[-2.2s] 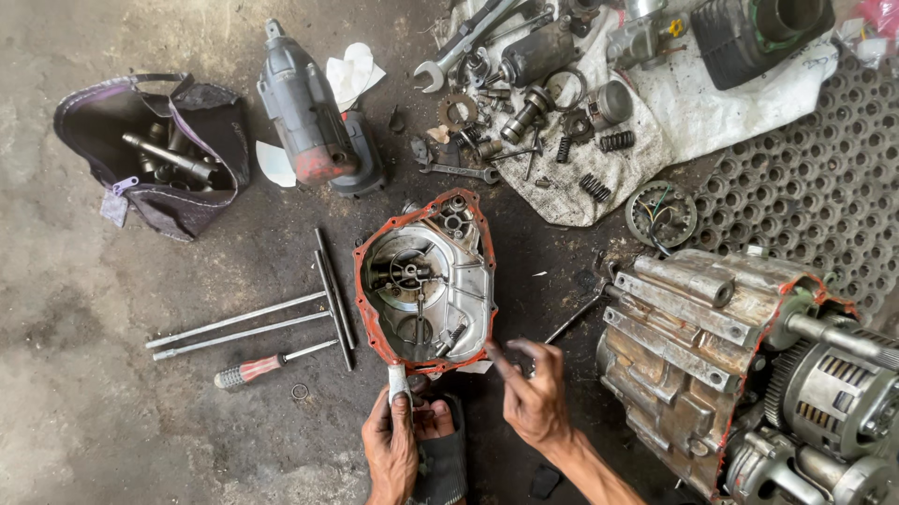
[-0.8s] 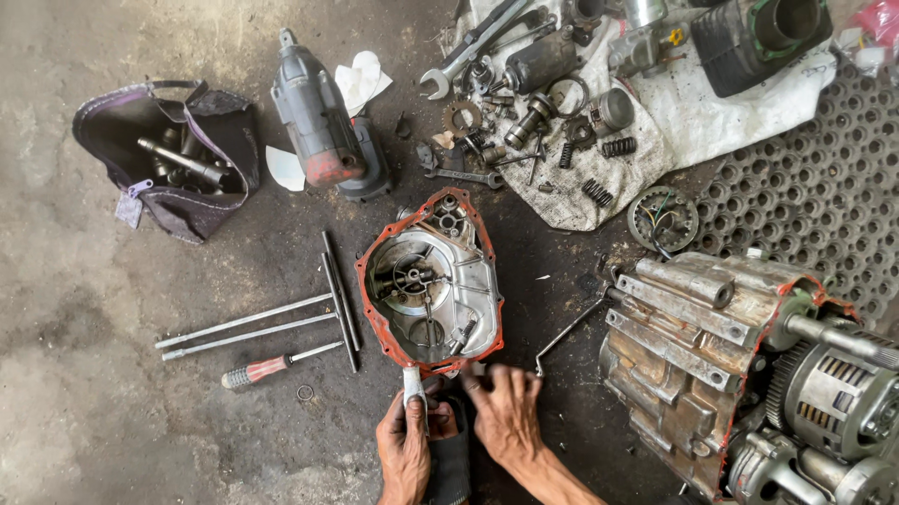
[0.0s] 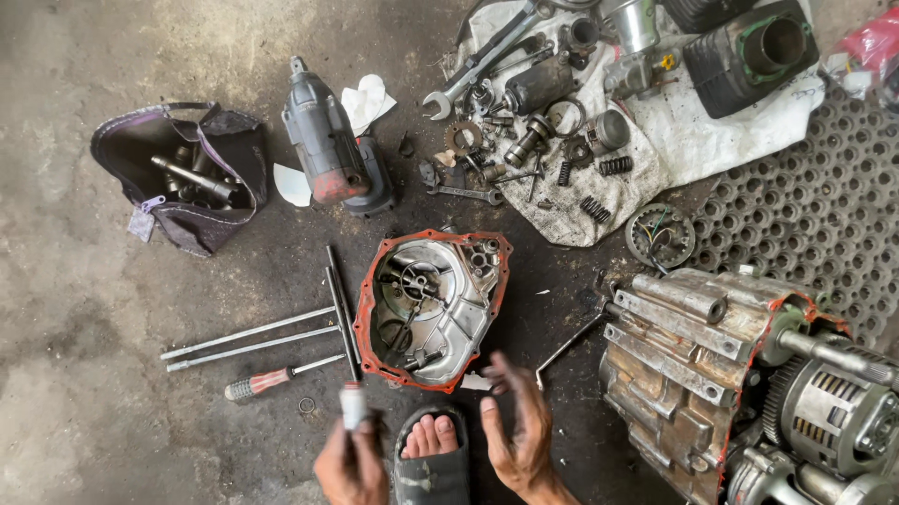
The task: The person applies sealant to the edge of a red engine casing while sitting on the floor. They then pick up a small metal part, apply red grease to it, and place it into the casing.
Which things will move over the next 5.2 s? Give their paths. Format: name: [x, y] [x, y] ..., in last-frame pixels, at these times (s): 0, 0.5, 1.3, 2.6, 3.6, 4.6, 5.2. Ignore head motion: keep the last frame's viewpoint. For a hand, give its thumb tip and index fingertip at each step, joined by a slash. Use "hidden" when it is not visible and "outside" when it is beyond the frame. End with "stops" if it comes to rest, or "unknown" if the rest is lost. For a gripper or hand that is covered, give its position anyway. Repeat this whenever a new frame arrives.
white sealant tube: [354, 407] [441, 414] [342, 394] [359, 389] stops
left hand: [359, 422]/[380, 414] [438, 428]/[439, 445] [343, 398]/[352, 377] [355, 395]/[364, 379] [354, 392]/[380, 383] stops
right hand: [490, 400]/[500, 355] [454, 417]/[456, 384] [528, 359]/[490, 318] [525, 365]/[483, 336] [529, 353]/[501, 329] [529, 344]/[493, 310] [515, 366]/[492, 344]

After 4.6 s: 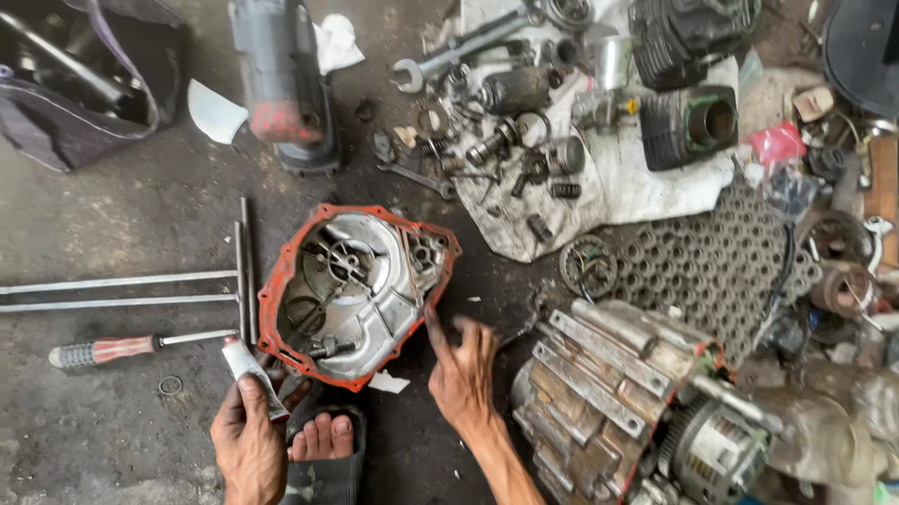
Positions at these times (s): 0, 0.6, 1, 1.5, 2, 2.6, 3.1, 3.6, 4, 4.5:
white sealant tube: [249, 370] [252, 370] [254, 368] [326, 431] [344, 425] [256, 392] [254, 378] stops
left hand: [245, 375]/[278, 370] [245, 379]/[279, 373] [247, 378]/[283, 372] [314, 447]/[328, 430] [332, 446]/[337, 454] [262, 405]/[287, 412] [253, 385]/[274, 362] [257, 387]/[281, 365] stops
right hand: [454, 351]/[429, 309] [435, 372]/[420, 345] [424, 379]/[403, 353] [355, 425]/[366, 364] [366, 425]/[358, 392] [464, 353]/[456, 312] [466, 343]/[445, 298] [428, 380]/[402, 355] [429, 392]/[411, 361] [436, 368]/[422, 333]

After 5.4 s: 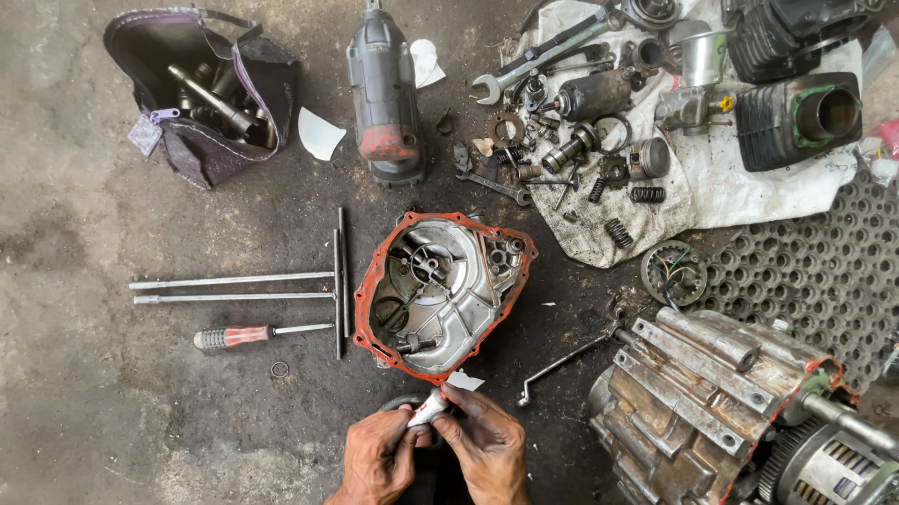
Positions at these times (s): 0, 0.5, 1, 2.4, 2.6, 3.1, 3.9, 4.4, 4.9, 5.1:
white sealant tube: [427, 410] [407, 404] [398, 399] [398, 397] [402, 398] [455, 416] [436, 402] [421, 396] stops
left hand: [417, 426]/[410, 447] [400, 419]/[390, 443] [395, 416]/[388, 438] [397, 412]/[394, 432] [400, 413]/[387, 442] [449, 432]/[430, 441] [434, 417]/[419, 436] [419, 410]/[405, 431] [420, 410]/[407, 434] [417, 409]/[413, 431]
right hand: [438, 423]/[445, 392] [477, 388]/[478, 339] [471, 402]/[464, 358] [482, 391]/[486, 351] [485, 377]/[483, 339] [467, 418]/[479, 381] [500, 387]/[505, 350] [545, 342]/[536, 293] [527, 342]/[505, 316] [522, 350]/[508, 313]

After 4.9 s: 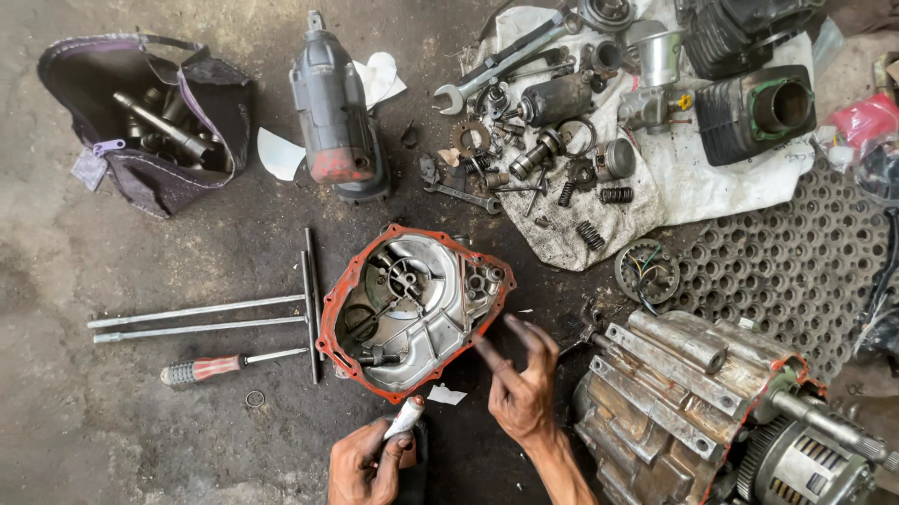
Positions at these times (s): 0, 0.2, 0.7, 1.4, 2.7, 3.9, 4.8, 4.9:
white sealant tube: [403, 419] [399, 417] [398, 420] [396, 419] [391, 420] [421, 400] [304, 370] [313, 368]
left hand: [402, 433]/[391, 458] [399, 433]/[397, 454] [399, 438]/[401, 454] [397, 438]/[397, 453] [395, 432]/[384, 461] [419, 420]/[433, 402] [307, 380]/[314, 355] [310, 373]/[317, 348]
right hand: [507, 354]/[482, 331] [503, 361]/[485, 327] [504, 361]/[507, 326] [519, 352]/[505, 316] [523, 340]/[521, 294] [438, 408]/[439, 371] [549, 292]/[513, 253] [548, 290]/[512, 253]

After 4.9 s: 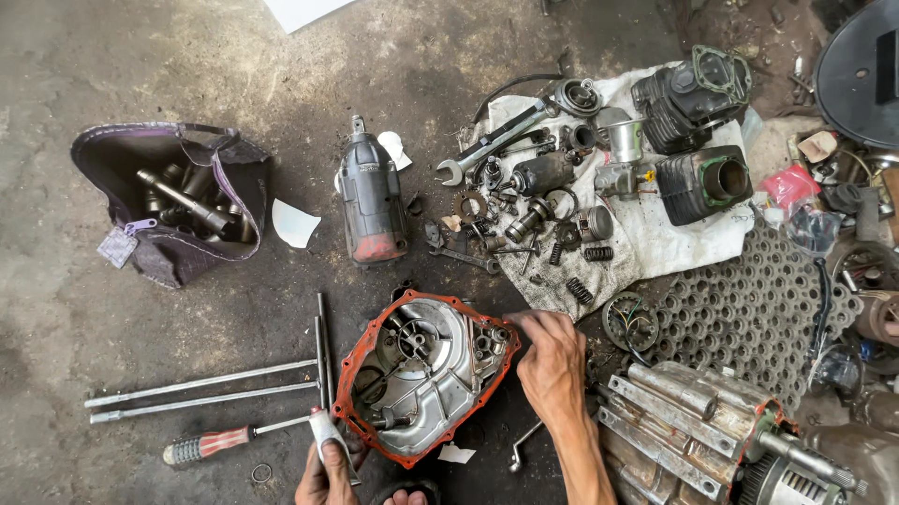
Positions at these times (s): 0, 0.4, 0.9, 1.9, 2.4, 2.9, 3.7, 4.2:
white sealant tube: [327, 438] [333, 435] [332, 435] [334, 433] [333, 438] [323, 441] [479, 447] [537, 479]
left hand: [326, 443]/[329, 416] [331, 439]/[334, 418] [329, 443]/[337, 422] [333, 441]/[336, 424] [335, 444]/[326, 421] [323, 446]/[326, 423] [480, 469]/[482, 446] [538, 500]/outside
right hand: [549, 348]/[514, 314] [542, 358]/[512, 311] [552, 388]/[531, 328] [546, 394]/[523, 332] [517, 340]/[481, 306] [484, 327]/[455, 280] outside/[752, 462] outside/[619, 457]

